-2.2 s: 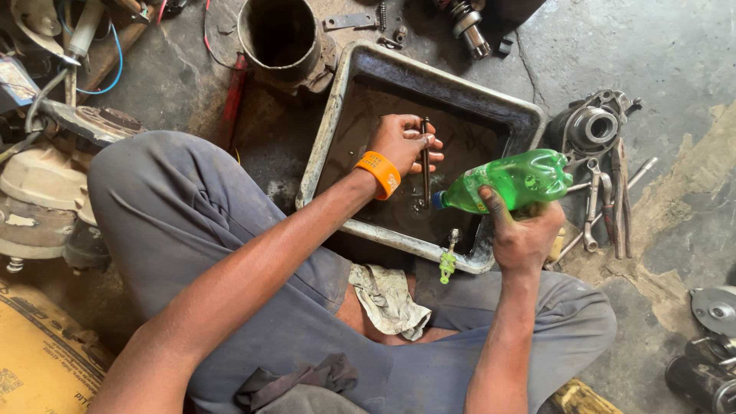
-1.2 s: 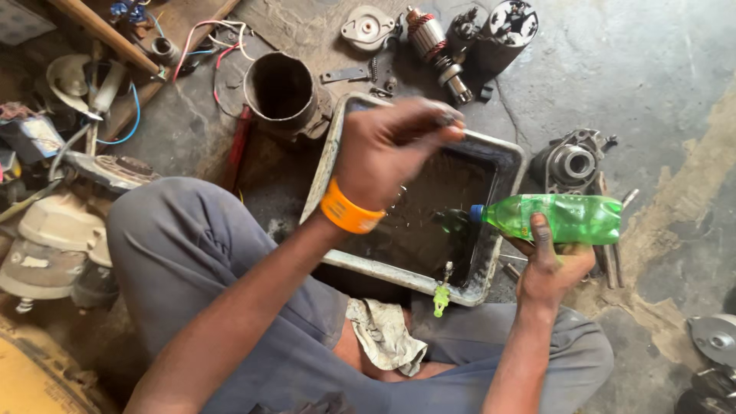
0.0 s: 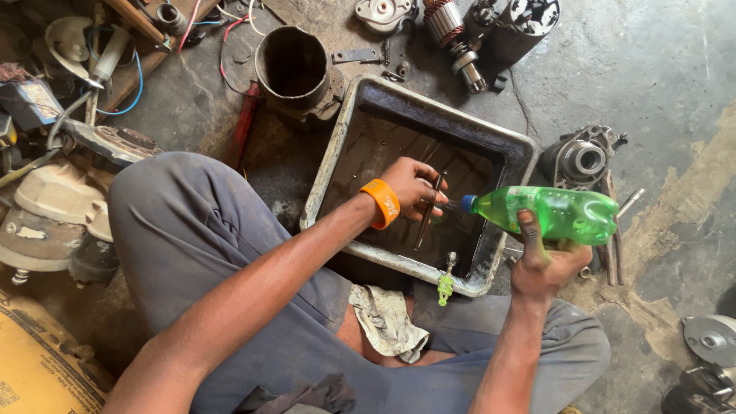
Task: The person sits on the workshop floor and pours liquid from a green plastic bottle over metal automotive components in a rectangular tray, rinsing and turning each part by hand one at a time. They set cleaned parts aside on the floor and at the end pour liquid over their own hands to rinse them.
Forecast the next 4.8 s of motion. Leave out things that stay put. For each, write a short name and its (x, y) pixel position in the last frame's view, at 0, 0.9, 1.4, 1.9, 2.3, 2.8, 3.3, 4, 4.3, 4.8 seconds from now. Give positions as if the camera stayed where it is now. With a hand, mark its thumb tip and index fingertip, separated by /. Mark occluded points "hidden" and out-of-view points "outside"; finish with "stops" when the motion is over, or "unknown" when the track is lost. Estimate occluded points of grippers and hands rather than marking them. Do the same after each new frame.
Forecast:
green plastic bottle with blue cap: (545, 213) (551, 214) (582, 217) (580, 215) (584, 215) (592, 216) (591, 219) (601, 223) stops
long thin metal bolts: (430, 210) (432, 217) (451, 158) (466, 153) (444, 160) (452, 64) (435, 72) stops
toothbrush with lime green handle: (446, 281) (446, 281) (446, 281) (446, 281) (446, 281) (446, 281) (446, 281) (446, 281) (413, 250) (421, 207)
left hand: (439, 196)/(442, 188) (442, 203)/(442, 197) (458, 167)/(463, 157) (457, 174)/(462, 165) (441, 154)/(429, 147) (435, 38)/(411, 38) (404, 52)/(407, 48) (459, 170)/(450, 174) (379, 235)/(381, 233) (391, 196)/(388, 197)
right hand: (525, 212)/(548, 202) (534, 215)/(559, 203) (582, 216)/(587, 200) (578, 211)/(579, 198) (590, 218)/(584, 202) (612, 222)/(598, 205) (613, 223)/(595, 201) (626, 231)/(604, 205) stops

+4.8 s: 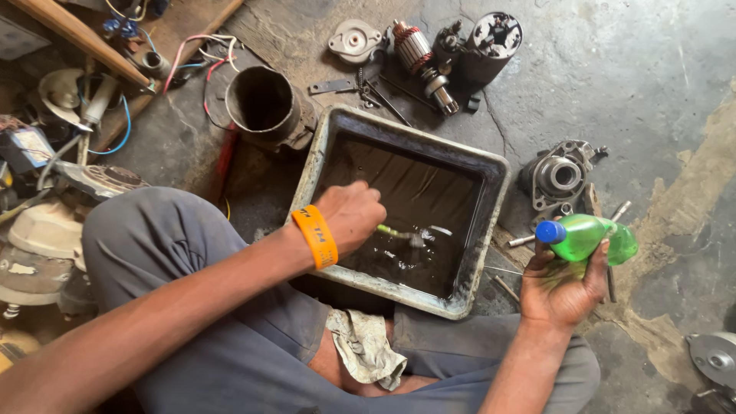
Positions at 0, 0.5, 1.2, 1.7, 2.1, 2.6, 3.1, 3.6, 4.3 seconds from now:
green plastic bottle with blue cap: (585, 238) (585, 236) (581, 234) (583, 238) (581, 241) (577, 238) (566, 231) (527, 231) (516, 229)
toothbrush with lime green handle: (391, 231) (364, 239) (353, 265) (352, 276) stops
left hand: (368, 221)/(365, 222) (344, 266)/(345, 262) (345, 312)/(345, 297) (391, 118)/(390, 113) (396, 69)/(408, 77) (392, 82)/(412, 90) (401, 216)/(421, 205) (410, 221)/(429, 209) (413, 222)/(430, 209)
right hand: (611, 246)/(590, 220) (610, 243)/(593, 218) (606, 240)/(589, 217) (609, 244)/(589, 220) (605, 246)/(583, 217) (604, 242)/(583, 217) (567, 236)/(566, 217) (501, 229)/(528, 219) (495, 228)/(519, 217)

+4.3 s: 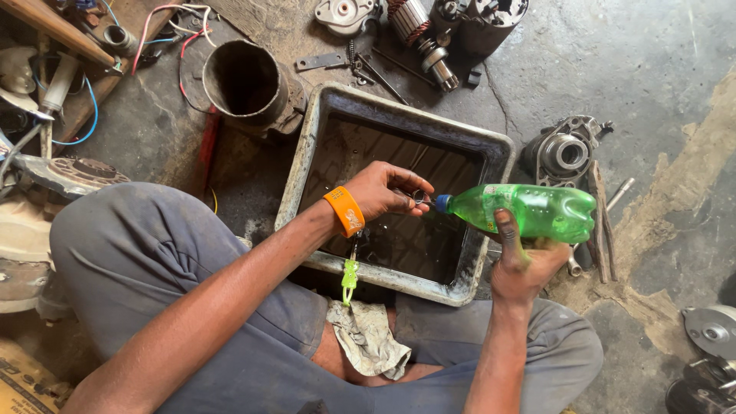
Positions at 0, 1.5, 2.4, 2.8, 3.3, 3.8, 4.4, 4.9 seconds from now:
green plastic bottle with blue cap: (521, 212) (566, 225) (538, 211) stops
toothbrush with lime green handle: (351, 268) (351, 268) (351, 268) (351, 268) (398, 251) (451, 209) (435, 214) (451, 220)
small metal ring: (419, 195) (419, 201) (428, 187) (429, 171) (431, 151) (427, 167) (418, 182) (434, 177)
left hand: (412, 205)/(429, 192) (428, 206)/(412, 203) (431, 191)/(433, 187) (424, 162)/(429, 161) (420, 149)/(435, 142) (427, 160)/(433, 167) (426, 179)/(427, 179) (427, 177)/(442, 171)
right hand: (501, 212)/(525, 200) (599, 221)/(556, 204) (528, 199)/(573, 191) (528, 190)/(557, 179) (398, 254)/(407, 236) (455, 212)/(454, 188) (428, 213)/(426, 203) (454, 215)/(435, 214)

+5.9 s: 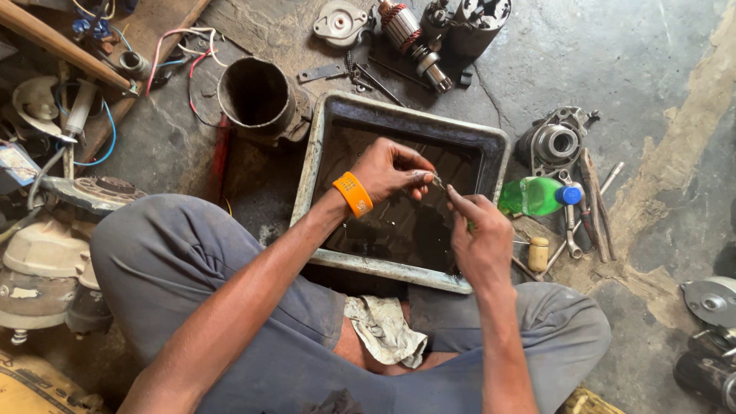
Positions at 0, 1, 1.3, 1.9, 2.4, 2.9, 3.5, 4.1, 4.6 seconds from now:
toothbrush with lime green handle: (455, 208) (446, 204) (448, 203) (452, 203) (447, 215) (453, 207) (430, 212) (440, 199) (437, 198)
small metal ring: (434, 177) (427, 177) (431, 170) (434, 170) (432, 174) (425, 152) (415, 153) (408, 156) (425, 164)
left hand: (426, 176)/(431, 174) (428, 176)/(434, 169) (432, 172)/(439, 168) (426, 172)/(436, 160) (425, 176)/(436, 163) (419, 157)/(428, 144) (414, 154)/(420, 146) (410, 150)/(414, 145) (415, 164)/(419, 157)
right hand: (455, 210)/(447, 190) (444, 207)/(444, 191) (451, 205)/(445, 193) (454, 208)/(454, 183) (447, 205)/(438, 186) (456, 208)/(446, 188) (428, 218)/(420, 198) (446, 205)/(441, 185) (437, 195)/(438, 175)

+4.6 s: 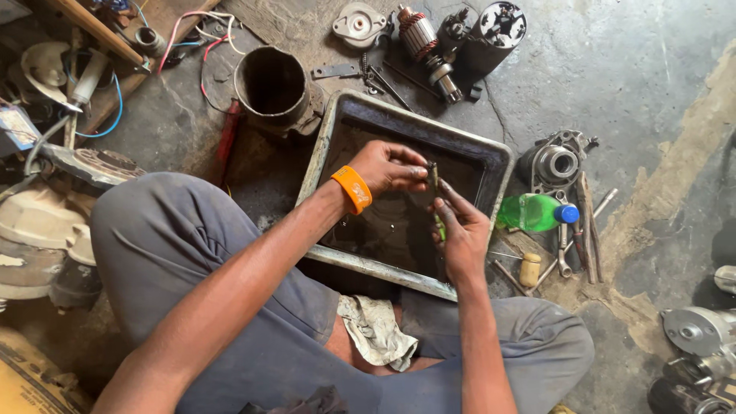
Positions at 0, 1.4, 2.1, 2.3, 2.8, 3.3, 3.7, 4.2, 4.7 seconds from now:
green plastic bottle with blue cap: (534, 213) (534, 213) (534, 213) (534, 213) (534, 213) (534, 213) (545, 208) (526, 206) (496, 225)
toothbrush with lime green handle: (437, 206) (471, 206) (440, 210) (456, 207) (439, 262) stops
left hand: (419, 171)/(422, 164) (424, 176)/(429, 161) (429, 180)/(432, 164) (425, 161)/(430, 162) (430, 178)/(431, 170) (434, 179)/(443, 176) (436, 183)/(450, 175) (442, 191)/(443, 174) (437, 186)/(449, 173)
right hand: (437, 203)/(440, 183) (479, 205)/(478, 183) (439, 208)/(439, 188) (462, 206)/(458, 184) (434, 280)/(447, 250) (533, 262)/(554, 258) (530, 198)/(586, 202) (522, 231)/(546, 173) (507, 248)/(513, 203)

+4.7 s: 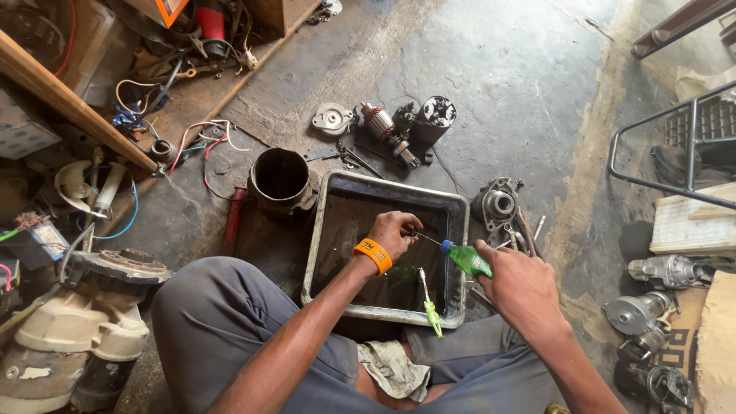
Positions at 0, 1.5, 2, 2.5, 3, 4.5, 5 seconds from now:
green plastic bottle with blue cap: (471, 260) (470, 276) (472, 276) (468, 281) (470, 281) (480, 247) (499, 245)
small metal ring: (411, 230) (403, 245) (407, 242) (408, 243) (404, 246) (386, 218) (380, 248)
left hand: (413, 237)/(421, 225) (409, 233)/(405, 238) (406, 247)/(412, 240) (406, 249)/(412, 240) (410, 243)/(405, 251) (391, 226)/(387, 213) (385, 258)/(378, 245)
right hand: (481, 277)/(477, 241) (475, 291)/(470, 255) (479, 295)/(473, 259) (477, 296)/(470, 262) (478, 297)/(476, 262) (466, 245)/(485, 219) (482, 244)/(501, 223)

